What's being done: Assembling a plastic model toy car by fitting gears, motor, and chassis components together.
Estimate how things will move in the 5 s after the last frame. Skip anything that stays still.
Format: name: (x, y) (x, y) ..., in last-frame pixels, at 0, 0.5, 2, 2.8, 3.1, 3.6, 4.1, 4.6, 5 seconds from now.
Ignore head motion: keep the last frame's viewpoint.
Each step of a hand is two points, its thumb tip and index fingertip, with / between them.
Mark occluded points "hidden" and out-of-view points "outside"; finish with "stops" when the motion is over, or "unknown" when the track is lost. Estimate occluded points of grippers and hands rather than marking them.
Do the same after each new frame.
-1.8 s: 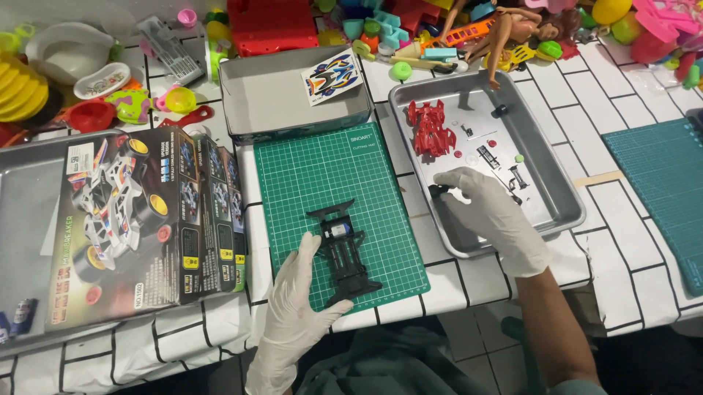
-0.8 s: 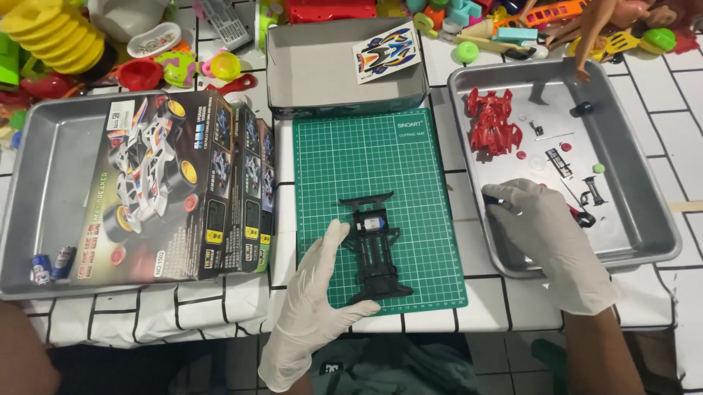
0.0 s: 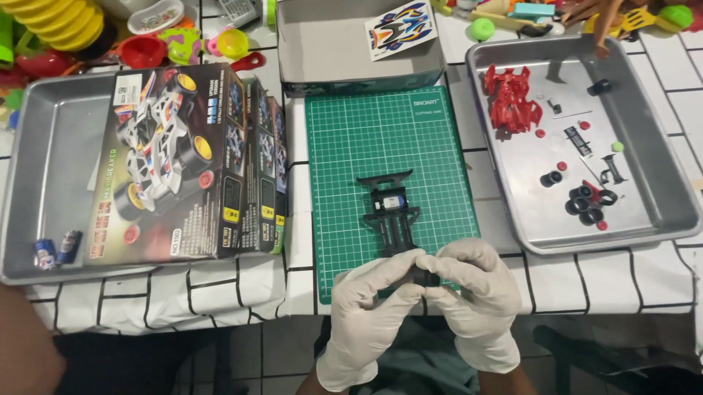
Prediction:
black toy wheel: (426, 276) (418, 260) (411, 281) (415, 299) (411, 295) (416, 271) (542, 159) (524, 157) (524, 157)
black toy wheel: (551, 178) (551, 178) (551, 178) (551, 178) (551, 178) (551, 178) (571, 172) (590, 167) (618, 195)
black rubber tire: (607, 197) (607, 197) (607, 197) (607, 197) (607, 197) (607, 197) (616, 197) (625, 197) (632, 197)
left hand: (425, 285)/(422, 252) (412, 270)/(406, 243) (405, 281)/(393, 256) (416, 297)/(414, 284) (412, 294)/(404, 283) (402, 277)/(390, 241) (383, 256)/(373, 212) (374, 247)/(364, 198) (373, 248)/(367, 200)
right hand: (425, 285)/(429, 253) (420, 271)/(429, 247) (410, 289)/(416, 267) (417, 301)/(413, 283) (414, 296)/(413, 291) (414, 276)/(415, 248) (551, 164)/(535, 144) (591, 178)/(586, 164) (623, 203)/(606, 190)

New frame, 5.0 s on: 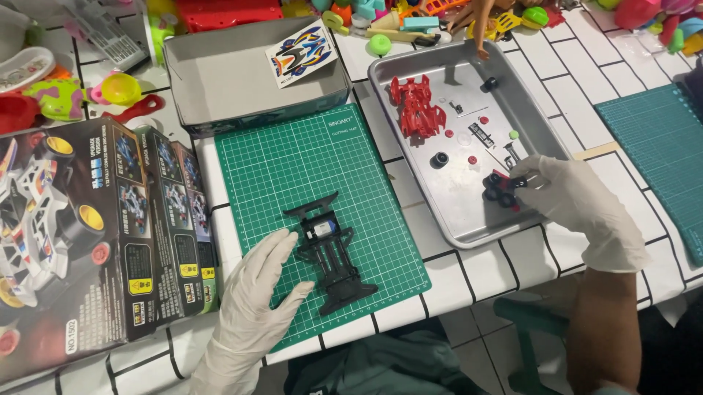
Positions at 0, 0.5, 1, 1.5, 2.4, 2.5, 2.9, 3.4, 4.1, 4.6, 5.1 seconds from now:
black toy wheel: (518, 182) (368, 241) (312, 233) (309, 235) (303, 238) (301, 239) (305, 248) (301, 241) (297, 235) (312, 242) (318, 258)
black rubber tire: (532, 181) (371, 247) (296, 231) (303, 235) hidden hidden hidden hidden (283, 236) (302, 241) hidden
left hand: (310, 282)/(292, 236) (321, 277)/(309, 244) (308, 235)/(304, 215) (312, 244)/(304, 223) (312, 246)/(296, 222) (308, 246)/(294, 221) (312, 253)/(296, 233) (309, 246)/(294, 216) (304, 243)/(298, 221) (313, 254)/(301, 226) (313, 261)/(313, 241)
right hand: (524, 190)/(509, 179) (373, 252)/(372, 227) (320, 244)/(318, 221) (317, 243)/(313, 225) (312, 244)/(305, 225) (314, 244)/(300, 233) (329, 250)/(311, 233) (309, 246)/(306, 225) (306, 257)/(303, 223) (312, 259)/(317, 228) (325, 271)/(335, 256)

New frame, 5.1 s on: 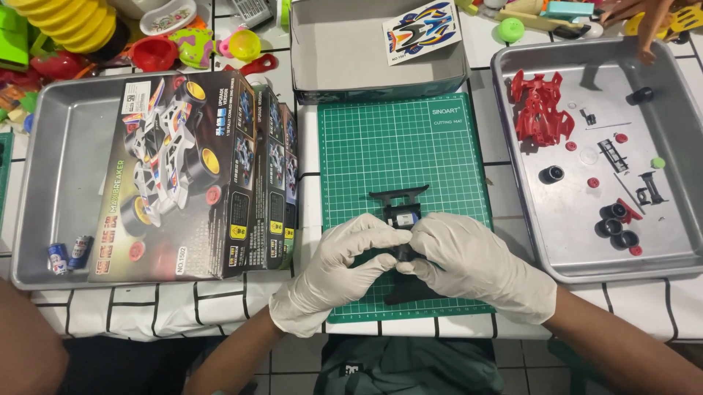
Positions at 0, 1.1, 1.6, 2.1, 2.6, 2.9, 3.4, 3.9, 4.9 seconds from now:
black toy wheel: (403, 251) (396, 231) (500, 203) (572, 196) stops
black toy wheel: (609, 227) (609, 227) (609, 227) (609, 227) (649, 202) (633, 189) (394, 227) (392, 228) (397, 239)
black rubber tire: (613, 212) (613, 212) (613, 212) (613, 212) (621, 199) (645, 196) (535, 216) (421, 237) (402, 239)
small red plastic spoiler piece: (629, 211) (629, 211) (629, 211) (629, 199) (628, 188) (612, 176) (621, 174) stops
left hand: (401, 254)/(406, 235) (397, 235)/(394, 217) (377, 220)/(365, 183) (362, 219)/(362, 196) (368, 220)/(370, 203) (369, 221)/(371, 207) (394, 228)/(392, 209) (397, 233)/(389, 221) (400, 247)/(392, 220)
right hand: (407, 266)/(418, 253) (400, 239)/(402, 227) (483, 211)/(483, 183) (599, 234)/(619, 222) (631, 207)/(626, 183) (618, 193)/(610, 175) (394, 236)/(389, 217) (389, 243)/(398, 228) (396, 251)/(402, 227)

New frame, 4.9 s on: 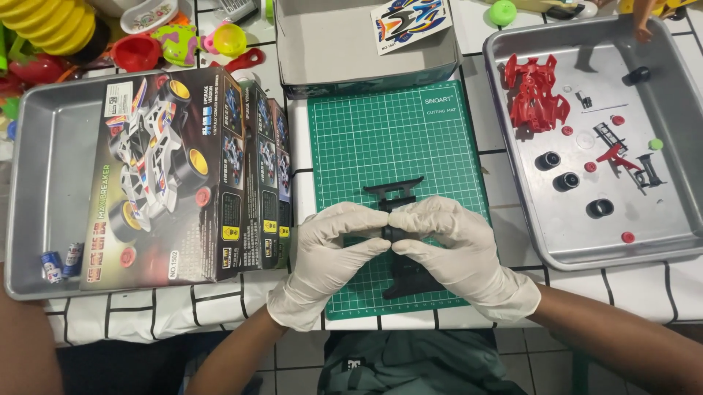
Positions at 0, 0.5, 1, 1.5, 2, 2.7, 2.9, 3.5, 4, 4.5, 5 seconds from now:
black toy wheel: (391, 233) (389, 233) (392, 232) (393, 230) (395, 233) (395, 230) (402, 236) (434, 234) (563, 200) (576, 197) (598, 177)
left hand: (394, 241)/(385, 214) (391, 235)/(384, 214) (390, 229)/(385, 212) (391, 227)/(386, 212) (395, 235)/(389, 217) (392, 235)/(390, 215) (393, 239)/(386, 210) (380, 237)/(374, 201) (362, 229)/(369, 202) (371, 227)/(375, 208) (369, 226)/(374, 205)
right hand: (391, 245)/(396, 221) (391, 244)/(395, 220) (392, 243)/(398, 221) (388, 240)/(394, 218) (395, 242)/(398, 220) (386, 246)/(389, 211) (392, 240)/(389, 215) (429, 227)/(424, 208) (530, 195)/(560, 184) (549, 201)/(563, 185) (575, 190)/(578, 163)

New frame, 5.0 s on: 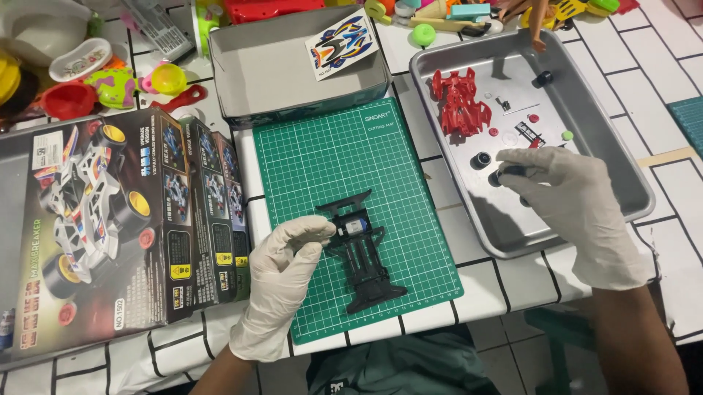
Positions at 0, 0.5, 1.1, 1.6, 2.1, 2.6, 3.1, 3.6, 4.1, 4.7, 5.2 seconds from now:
black toy wheel: (513, 171) (485, 140) stops
black toy wheel: (543, 79) (543, 79) (537, 77) (426, 175) (348, 249) (344, 255) (343, 253) (345, 255) (352, 245) (355, 251) (360, 265)
black rubber tire: hidden (537, 190) (483, 184) (421, 177) (345, 250) (340, 255) (339, 253) (340, 254) hidden hidden hidden
left hand: (319, 243)/(322, 223) (319, 243)/(322, 222) (318, 240)/(325, 224) (336, 251)/(332, 235) (344, 253)/(336, 243) (347, 259)/(336, 238) (351, 258)/(339, 232) (344, 261)/(333, 237) (350, 255)/(336, 223) (348, 255)/(340, 225) (342, 276)/(336, 223)
right hand: (501, 186)/(500, 161) (536, 194)/(528, 185) (548, 83)/(533, 79) (425, 189)/(414, 166) (332, 263)/(327, 239) (339, 265)/(336, 243) (344, 262)/(343, 242) (343, 260)/(342, 241) (351, 254)/(348, 228) (348, 257)/(343, 233) (345, 265)/(336, 247)

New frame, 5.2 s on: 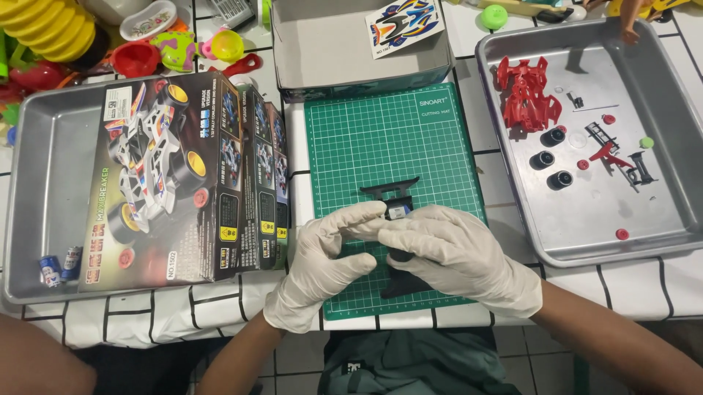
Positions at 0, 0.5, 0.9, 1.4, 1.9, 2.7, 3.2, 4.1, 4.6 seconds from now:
black toy wheel: (400, 253) (425, 236) (511, 188) (616, 180) (664, 159) (609, 234) stops
red toy car body shell: (527, 95) (527, 95) (527, 95) (527, 95) (527, 95) (527, 95) (527, 95) (530, 96) (644, 81)
left hand: (387, 262)/(384, 208) (376, 249)/(380, 215) (369, 239)/(374, 210) (364, 233)/(372, 212) (367, 232)/(377, 216) (364, 229)/(373, 211) (362, 231)/(370, 214) (347, 225)/(366, 216) (345, 227)/(365, 217)
right hand: (389, 251)/(383, 232) (418, 237)/(413, 226) (507, 197)/(485, 174) (619, 155)/(590, 153) (643, 156)/(626, 148) (610, 107)/(600, 106) (647, 111)/(623, 115) (541, 130)/(561, 90) (668, 121)/(676, 63)

